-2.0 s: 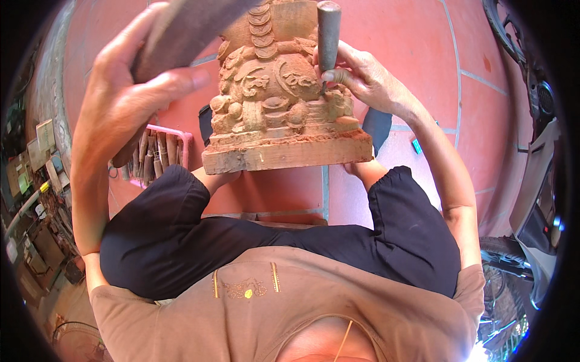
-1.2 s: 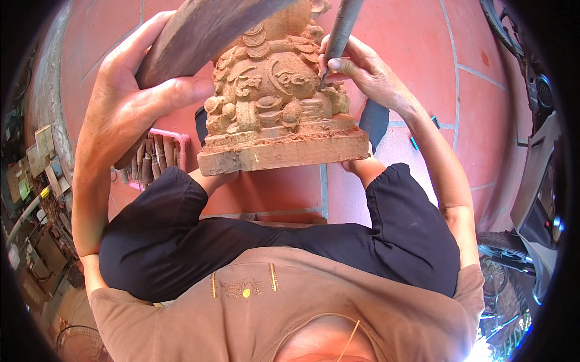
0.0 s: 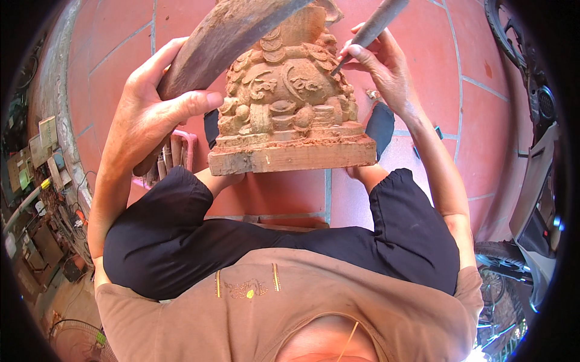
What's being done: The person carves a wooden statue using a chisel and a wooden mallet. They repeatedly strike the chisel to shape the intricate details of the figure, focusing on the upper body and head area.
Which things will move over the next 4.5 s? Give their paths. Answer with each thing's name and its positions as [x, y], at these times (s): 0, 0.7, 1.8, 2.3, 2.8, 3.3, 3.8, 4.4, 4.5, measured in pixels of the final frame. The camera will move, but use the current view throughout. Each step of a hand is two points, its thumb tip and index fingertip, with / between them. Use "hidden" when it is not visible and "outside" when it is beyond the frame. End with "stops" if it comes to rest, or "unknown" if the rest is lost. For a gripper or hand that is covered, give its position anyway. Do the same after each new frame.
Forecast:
curved wooden mallet: [213, 50] [204, 46] [218, 45] [254, 51] [256, 49] [232, 43] [218, 70] stops
wood-handled chisel: [366, 35] [340, 43] [373, 54] [345, 58] [354, 57] [363, 56] [378, 47] [379, 57] [381, 57]
left hand: [217, 98]/[209, 52] [222, 94]/[205, 31] [216, 97]/[208, 29] [229, 106]/[230, 30] [224, 109]/[227, 30] [224, 104]/[216, 32] [218, 104]/[210, 76] [221, 107]/[212, 78] [221, 107]/[212, 79]
right hand: [354, 47]/[350, 31] [324, 64]/[331, 40] [345, 67]/[355, 51] [332, 64]/[343, 43] [328, 65]/[340, 48] [339, 68]/[349, 51] [352, 54]/[361, 43] [354, 56]/[353, 56] [356, 56]/[355, 56]

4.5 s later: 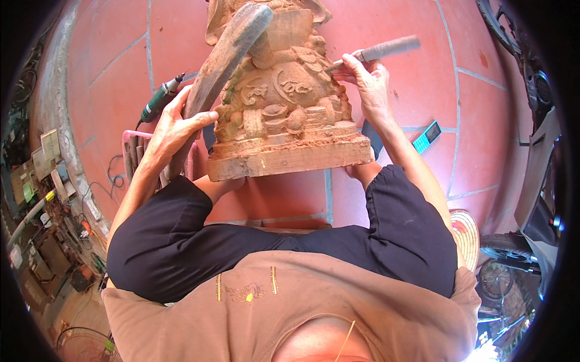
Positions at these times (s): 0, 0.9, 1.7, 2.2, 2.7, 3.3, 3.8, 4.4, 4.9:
wood-handled chisel: [371, 54] [350, 31] [365, 32] [360, 34] [361, 38] [357, 31] [356, 26] [346, 26] [341, 25]
right hand: [346, 55]/[346, 55] [327, 39]/[329, 43] [338, 34]/[337, 38] [333, 36]/[335, 39] [332, 40]/[334, 42] [328, 34]/[331, 37] [326, 29]/[329, 31] [322, 31]/[324, 33] [314, 31]/[316, 32]

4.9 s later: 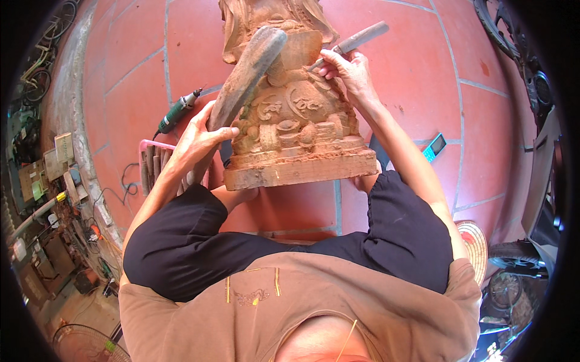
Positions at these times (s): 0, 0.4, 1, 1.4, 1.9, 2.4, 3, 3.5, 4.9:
wood-handled chisel: [348, 45] [361, 45] [356, 41] [369, 49] [355, 44] [356, 45] [359, 55] [365, 51] [357, 44]
right hand: [323, 51]/[325, 53] [334, 48]/[336, 50] [331, 54]/[333, 52] [340, 55]/[343, 54] [330, 52]/[333, 52] [330, 53]/[331, 51] [333, 57]/[336, 57] [336, 55]/[340, 56] [334, 55]/[335, 54]

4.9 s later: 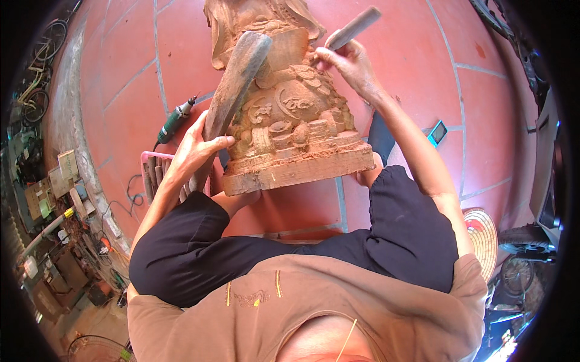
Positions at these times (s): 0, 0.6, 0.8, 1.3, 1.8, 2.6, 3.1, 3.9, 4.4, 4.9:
curved wooden mallet: [225, 101] [223, 102] [225, 100] [225, 99] [225, 99] [226, 99] [225, 99] [226, 99] [217, 84] [208, 24]
wood-handled chisel: [343, 37] [339, 36] [340, 37] [344, 41] [338, 41] [342, 39] [341, 36] [362, 52] [330, 37] [303, 39]
left hand: [232, 141]/[222, 109] [231, 141]/[220, 111] [231, 141]/[222, 115] [231, 140]/[222, 113] [231, 141]/[223, 115] [232, 141]/[224, 116] [232, 141]/[225, 115] [232, 142]/[224, 116] [214, 129]/[207, 98] [213, 73]/[202, 14]
right hand: [320, 51]/[322, 49] [320, 52]/[322, 50] [318, 50]/[319, 48] [319, 53]/[319, 52] [318, 54]/[319, 53] [319, 52]/[319, 52] [321, 46]/[322, 48] [340, 58]/[343, 61] [311, 53]/[315, 51] [301, 60]/[304, 51]

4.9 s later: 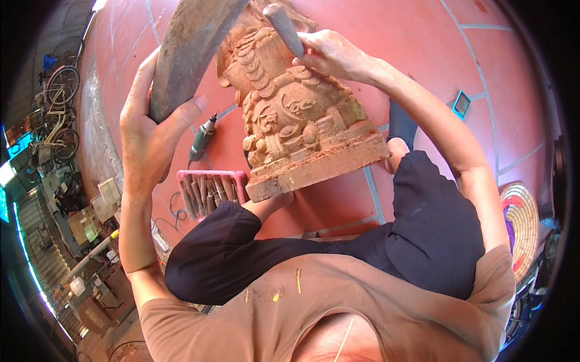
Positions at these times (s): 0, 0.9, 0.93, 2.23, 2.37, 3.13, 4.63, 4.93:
curved wooden mallet: [184, 62] [190, 79] [190, 80] [190, 76] [177, 75] [189, 82] [195, 88] [180, 93]
wood-handled chisel: [292, 40] [326, 29] [326, 30] [284, 41] [288, 41] [324, 25] [306, 34] [324, 29]
left hand: [201, 101]/[178, 53] [208, 119]/[186, 80] [208, 120]/[185, 78] [200, 113]/[178, 67] [199, 109]/[175, 64] [205, 116]/[184, 74] [208, 122]/[186, 77] [200, 124]/[176, 80]
right hand: [296, 61]/[297, 51] [313, 49]/[316, 46] [313, 48]/[316, 46] [292, 61]/[297, 51] [294, 61]/[299, 51] [312, 47]/[311, 36] [295, 60]/[295, 50] [311, 53]/[309, 41]

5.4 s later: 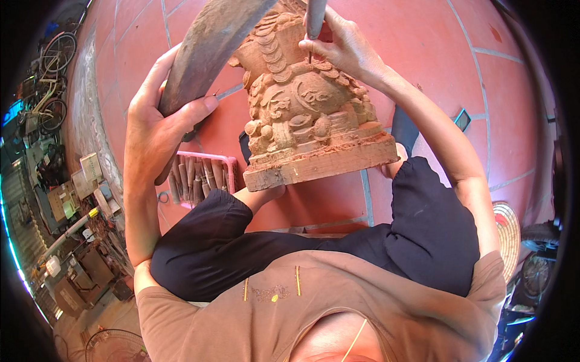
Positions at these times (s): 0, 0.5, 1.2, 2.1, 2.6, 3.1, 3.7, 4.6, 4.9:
curved wooden mallet: [197, 62] [189, 66] [181, 74] [191, 71] [189, 69] [179, 67] [182, 67] [180, 71] [187, 71]
wood-handled chisel: [314, 22] [291, 22] [267, 43] [286, 35] [305, 28] [316, 20] [286, 26] [341, 31] [334, 37]
left hand: [214, 102]/[192, 51] [205, 105]/[185, 57] [189, 109]/[172, 67] [190, 110]/[172, 64] [200, 108]/[180, 63] [195, 104]/[174, 60] [195, 101]/[173, 56] [200, 105]/[176, 60] [206, 107]/[181, 54]
right hand: [306, 38]/[310, 17] [291, 43]/[294, 24] [286, 56]/[268, 38] [298, 51]/[276, 29] [306, 51]/[299, 35] [309, 39]/[304, 25] [303, 41]/[291, 31] [327, 54]/[324, 37] [322, 57]/[321, 41]

